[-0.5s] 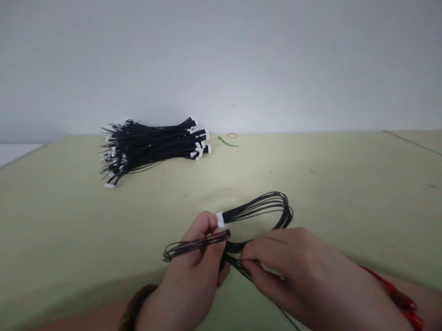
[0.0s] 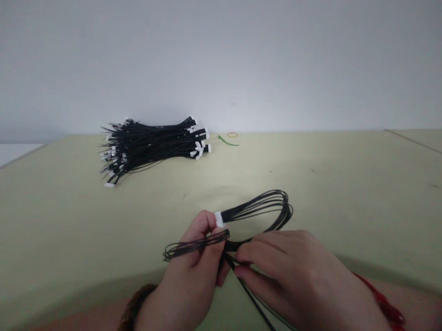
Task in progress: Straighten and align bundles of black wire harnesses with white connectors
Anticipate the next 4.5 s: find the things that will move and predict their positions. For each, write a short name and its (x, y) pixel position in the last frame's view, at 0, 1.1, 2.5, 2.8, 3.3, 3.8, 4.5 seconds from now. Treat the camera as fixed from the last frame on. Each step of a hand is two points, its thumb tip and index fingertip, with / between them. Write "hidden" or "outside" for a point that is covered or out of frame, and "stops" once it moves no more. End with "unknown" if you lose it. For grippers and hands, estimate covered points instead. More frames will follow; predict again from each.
black wire harness with white connector: (233, 246) (234, 241) (238, 252) (238, 253) (237, 255) (239, 258) (234, 244)
left hand: (228, 228)/(224, 243) (226, 226)/(226, 241) (230, 231)/(231, 247) (230, 231)/(229, 249) (227, 233)/(226, 254) (234, 238)/(233, 258) (229, 229)/(229, 241)
right hand: (242, 266)/(249, 279) (256, 265)/(249, 275) (269, 238)/(276, 253) (269, 241)/(269, 251) (270, 254)/(279, 276) (257, 249)/(264, 264) (251, 258)/(253, 275)

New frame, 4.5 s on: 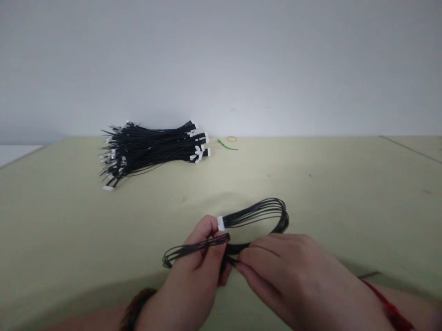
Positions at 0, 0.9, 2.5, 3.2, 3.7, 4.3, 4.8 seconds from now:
black wire harness with white connector: (233, 248) (239, 252) (233, 244) (231, 246) (236, 248) (237, 257) (239, 264)
left hand: (228, 233)/(228, 245) (227, 231)/(230, 244) (224, 226)/(221, 227) (227, 228)/(223, 245) (227, 228)/(226, 235) (225, 232)/(227, 250) (225, 242)/(227, 266)
right hand: (250, 262)/(252, 280) (316, 140)/(310, 156) unknown

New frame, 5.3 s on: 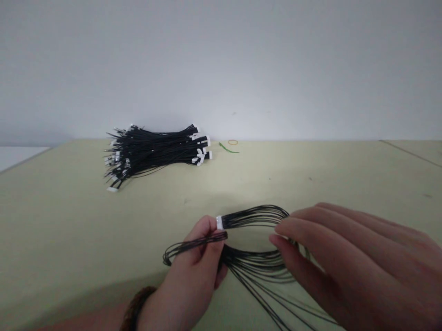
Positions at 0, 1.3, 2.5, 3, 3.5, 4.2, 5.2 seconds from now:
black wire harness with white connector: (235, 254) (238, 258) (237, 265) (237, 269) (232, 249) stops
left hand: (231, 230)/(229, 241) (234, 232)/(229, 250) (226, 242)/(224, 262) (232, 248)/(229, 269) (224, 229)/(223, 229) (229, 234)/(220, 244) (230, 234)/(224, 246)
right hand: (288, 253)/(285, 256) (357, 129)/(325, 146) (267, 261)/(275, 283) (255, 257)/(266, 279) (306, 292)/(302, 317) (248, 279)/(243, 289) (258, 269)/(258, 281)

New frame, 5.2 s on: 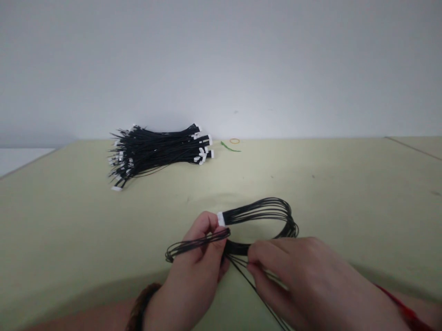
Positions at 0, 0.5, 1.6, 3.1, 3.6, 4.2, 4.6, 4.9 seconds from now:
black wire harness with white connector: (234, 247) (240, 250) (239, 262) (235, 247) (237, 250) (238, 253) (238, 260) (238, 262)
left hand: (232, 231)/(226, 243) (231, 226)/(226, 234) (230, 237)/(230, 257) (229, 228)/(228, 229) (230, 227)/(232, 233) (232, 229)/(231, 243) (228, 241)/(229, 261) (228, 242)/(229, 264)
right hand: (260, 265)/(260, 277) (356, 129)/(327, 195) (285, 261)/(276, 282) unknown

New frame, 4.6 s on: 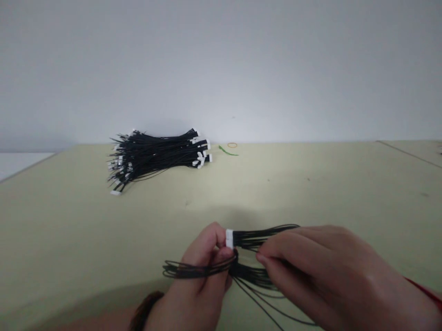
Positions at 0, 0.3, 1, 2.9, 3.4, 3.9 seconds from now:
black wire harness with white connector: (239, 267) (240, 268) (241, 270) (240, 273) stops
left hand: (229, 247)/(230, 267) (229, 248)/(231, 270) (234, 249)/(230, 269) (228, 256)/(234, 274) (231, 259)/(241, 272) (235, 258)/(242, 275)
right hand: (269, 256)/(269, 273) (270, 260)/(274, 280) (263, 258)/(271, 282) (282, 282)/(255, 266) unknown

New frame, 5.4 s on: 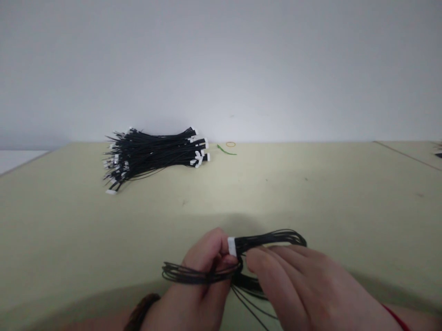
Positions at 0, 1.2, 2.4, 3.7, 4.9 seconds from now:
black wire harness with white connector: (240, 271) (225, 241) (240, 285) (241, 291) (243, 298)
left hand: (235, 265)/(234, 275) (216, 222)/(215, 224) (232, 270)/(238, 295) (235, 271)/(238, 296) (241, 279)/(243, 299)
right hand: (254, 268)/(244, 265) (328, 326)/(298, 319) (305, 289)/(288, 313) (303, 308)/(276, 308) (285, 310)/(268, 318)

